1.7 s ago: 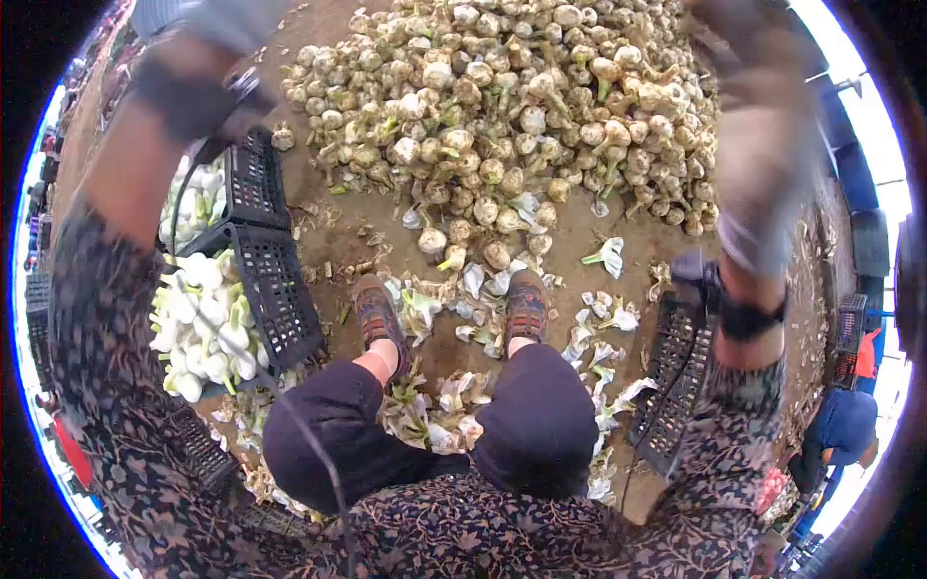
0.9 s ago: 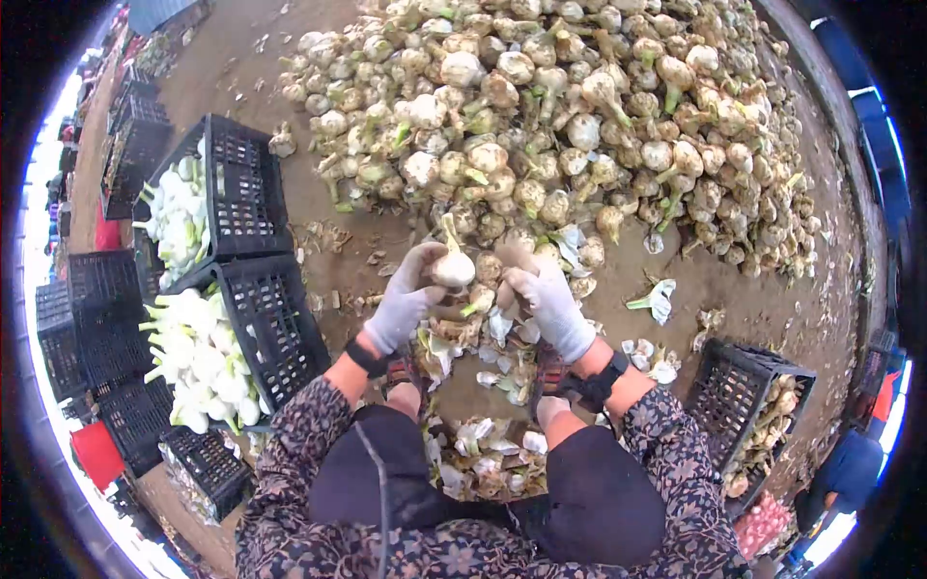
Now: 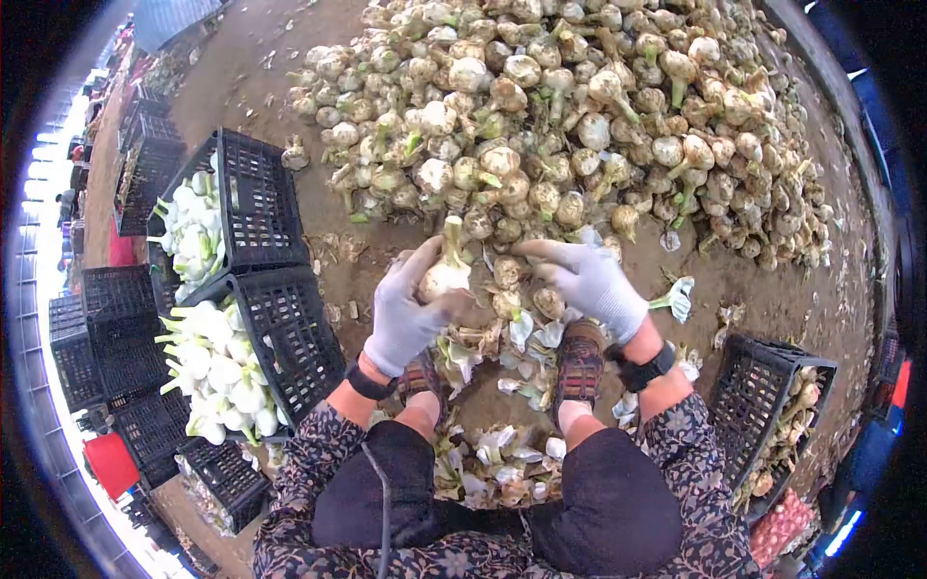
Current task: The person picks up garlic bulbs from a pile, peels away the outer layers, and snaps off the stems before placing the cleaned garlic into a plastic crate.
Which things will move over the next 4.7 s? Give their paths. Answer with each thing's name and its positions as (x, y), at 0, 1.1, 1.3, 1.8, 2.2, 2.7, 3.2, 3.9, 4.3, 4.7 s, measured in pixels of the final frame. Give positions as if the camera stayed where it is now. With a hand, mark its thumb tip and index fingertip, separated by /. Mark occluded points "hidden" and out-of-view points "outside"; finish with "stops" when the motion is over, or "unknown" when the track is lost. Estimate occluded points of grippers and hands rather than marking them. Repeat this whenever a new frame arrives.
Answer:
garlic bulb with stem: (446, 278) (451, 276) (444, 294) (446, 342) (445, 313) (468, 282) (468, 286) (443, 289) (401, 291) (434, 303)
left hand: (463, 293)/(438, 243) (417, 261)/(453, 243) (421, 287)/(465, 262) (438, 354)/(464, 321) (435, 298)/(464, 301) (437, 264)/(471, 267) (441, 256)/(467, 241) (427, 256)/(450, 252) (395, 254)/(412, 234) (512, 285)/(504, 250)
right hand: (538, 274)/(524, 253) (491, 287)/(470, 292) (510, 278)/(490, 288) (578, 260)/(581, 253) (475, 324)/(476, 305) (502, 286)/(503, 284) (524, 272)/(519, 271) (465, 285)/(469, 276) (509, 354)/(495, 327) (571, 264)/(562, 259)

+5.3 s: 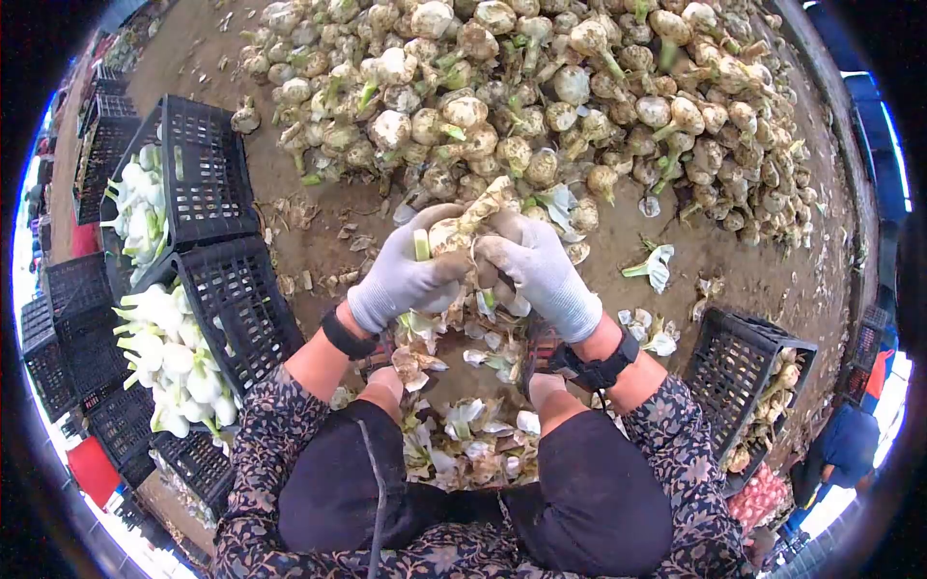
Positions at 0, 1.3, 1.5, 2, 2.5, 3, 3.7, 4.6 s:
garlic bulb with stem: (437, 294) (412, 326) (422, 322) (421, 320) (412, 321) (405, 326) (395, 329) (425, 293)
garlic bulb with dry stem: (452, 236) (422, 257) (422, 270) (439, 264) (422, 271) (417, 282) (411, 269) (419, 237)
left hand: (466, 264)/(463, 212) (400, 246)/(447, 223) (432, 278)/(432, 195) (410, 255)/(463, 210) (402, 241)/(452, 247) (394, 253)/(452, 215) (374, 236)/(445, 260) (421, 237)/(432, 219)
right hand: (486, 245)/(476, 238) (465, 248)/(459, 218) (461, 250)/(456, 243) (484, 237)/(489, 251) (471, 239)/(482, 252) (466, 263)/(476, 275) (457, 247)/(464, 242) (456, 247)/(447, 233)

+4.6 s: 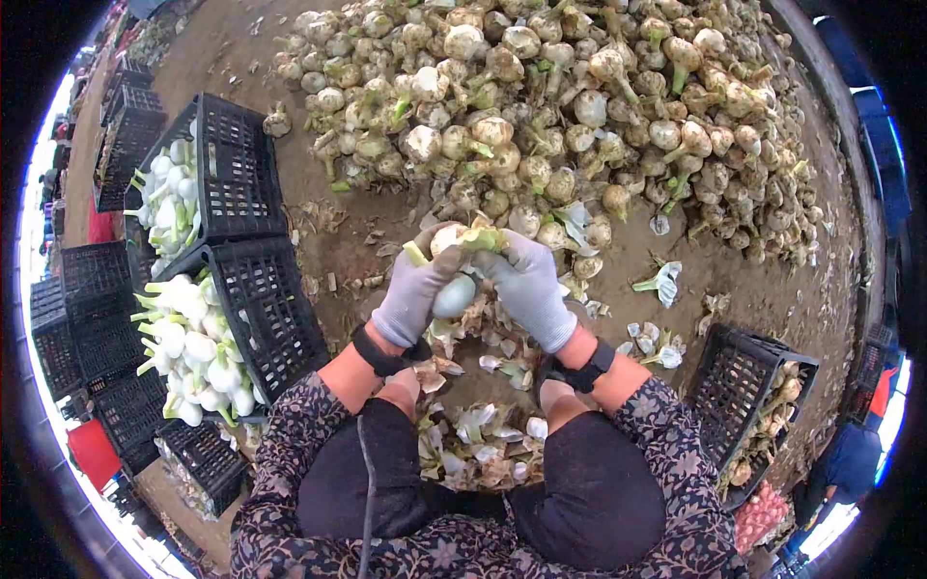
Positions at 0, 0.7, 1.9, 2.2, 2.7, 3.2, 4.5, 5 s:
garlic bulb with stem: (453, 295) (429, 311) (460, 315) (459, 304) (458, 306) (431, 332) (413, 298) (135, 221)
garlic bulb with dry stem: (452, 243) (448, 260) (481, 266) (476, 244) (470, 263) (432, 289) (414, 255) hidden
left hand: (453, 244)/(461, 229) (447, 280)/(456, 236) (461, 251)/(488, 225) (453, 239)/(474, 208) (448, 245)/(470, 239) (414, 247)/(468, 257) (395, 227)/(434, 223) (129, 223)/(145, 192)
right hand: (484, 255)/(475, 241) (492, 285)/(488, 240) (546, 227)/(533, 222) (554, 213)/(545, 208) (468, 274)/(482, 251) (488, 272)/(474, 260) (446, 239)/(433, 202) (546, 352)/(533, 322)

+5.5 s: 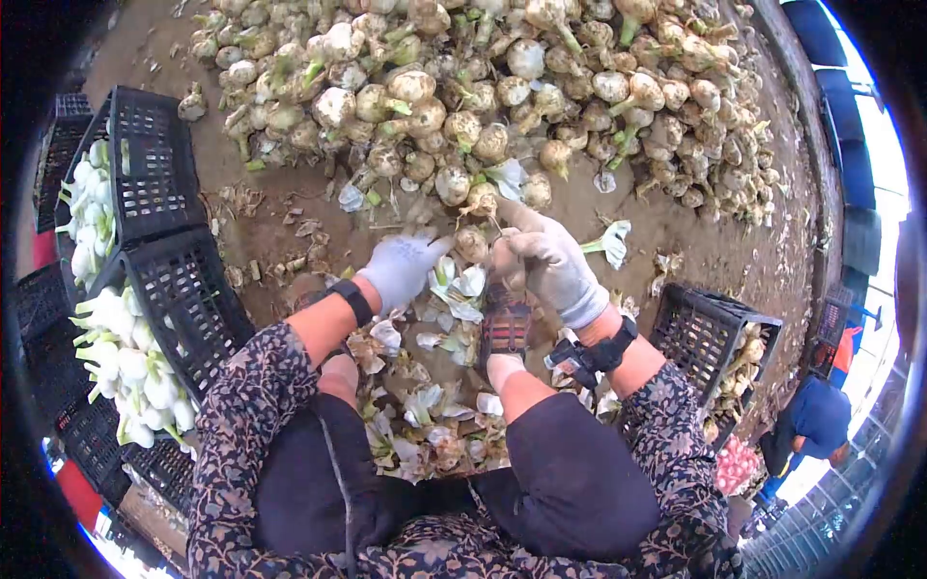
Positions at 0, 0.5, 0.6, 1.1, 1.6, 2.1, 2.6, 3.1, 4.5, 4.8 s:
garlic bulb with green stem: (424, 243) (427, 226) (421, 227) (397, 232) (375, 222) (383, 226) (384, 245) (358, 271) hidden hidden
garlic bulb with brown skin: (471, 243) (471, 243) (471, 243) (471, 243) (471, 243) (471, 243) (471, 243) hidden (395, 247) (384, 250)
left hand: (423, 270)/(441, 244) (451, 252)/(435, 197) (445, 254)/(428, 199) (418, 256)/(391, 197) (344, 186)/(397, 211) (336, 205)/(393, 193) (385, 252)/(377, 191) (371, 233)/(381, 209) (415, 274)/(392, 205) (400, 273)/(378, 204)
right hand: (515, 242)/(491, 203) (465, 228)/(444, 215) (457, 230)/(435, 215) (419, 218)/(414, 213) (424, 223)/(418, 211) (407, 262)/(393, 260) (454, 248)/(450, 195) (386, 254)/(383, 250) (421, 239)/(404, 223) (461, 241)/(442, 213)

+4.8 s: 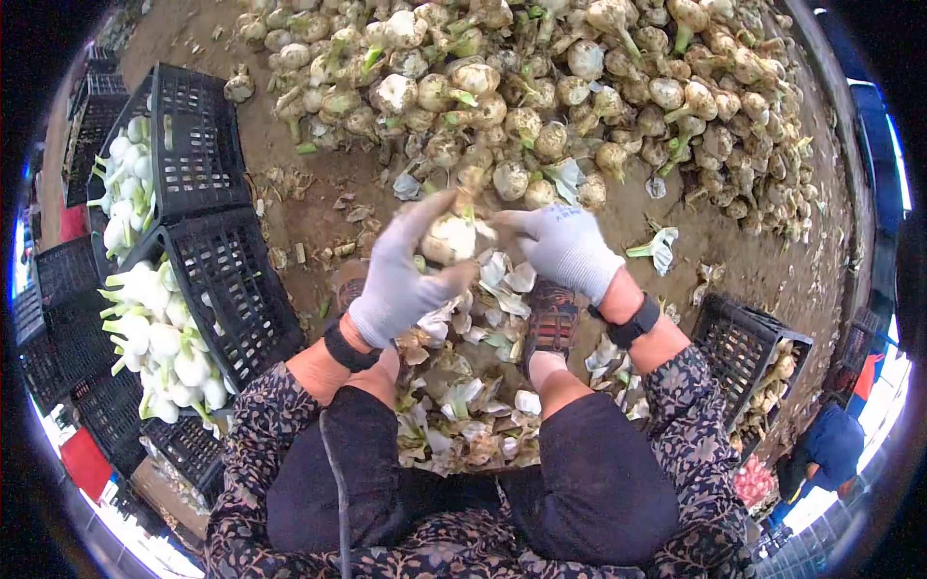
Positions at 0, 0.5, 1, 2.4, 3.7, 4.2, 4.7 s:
garlic bulb with green stem: hidden hidden (429, 299) (435, 290) (435, 305) (441, 323) (431, 319)
garlic bulb with brown skin: (449, 239) (466, 247) (448, 227) (453, 230) (470, 245) (490, 284) (487, 255)
left hand: (464, 263)/(445, 193) (478, 269)/(473, 190) (420, 187)/(480, 205) (421, 205)/(465, 216) (461, 246)/(472, 214) (493, 303)/(494, 237) (484, 283)/(486, 244)
right hand: (522, 236)/(504, 206) (488, 226)/(493, 226) (486, 221)/(479, 230) (482, 203)/(479, 198) (524, 223)/(509, 202) (513, 228)/(517, 226) (506, 253)/(508, 241)

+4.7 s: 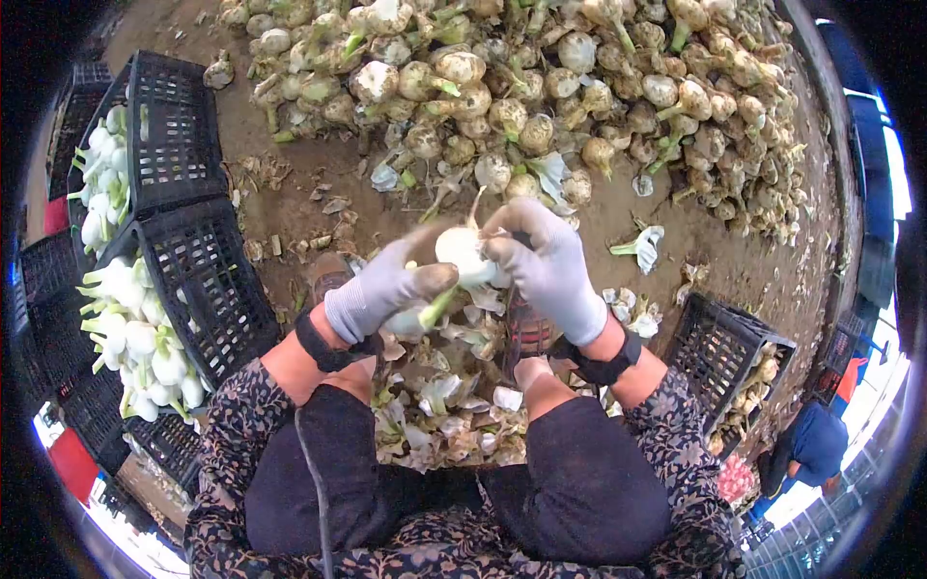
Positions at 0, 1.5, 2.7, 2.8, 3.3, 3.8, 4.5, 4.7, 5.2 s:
garlic bulb with green stem: (492, 172) (492, 172) (402, 187) (406, 192) (440, 209) (460, 216) (455, 191) (452, 197) (457, 203)
left hand: (461, 286)/(465, 242) (446, 196)/(446, 158) (436, 210)/(403, 156) (431, 210)/(403, 152) (438, 231)/(441, 170) (464, 246)/(468, 179) (449, 201)/(453, 145) (431, 163)/(466, 162) (429, 187)/(469, 177)
right hand: (484, 254)/(487, 241) (541, 207)/(581, 170) (528, 223)/(510, 198) (505, 215)/(489, 187) (466, 198)/(453, 199) (487, 206)/(480, 206) (488, 203)/(479, 186) (484, 210)/(471, 191) (501, 235)/(484, 227)

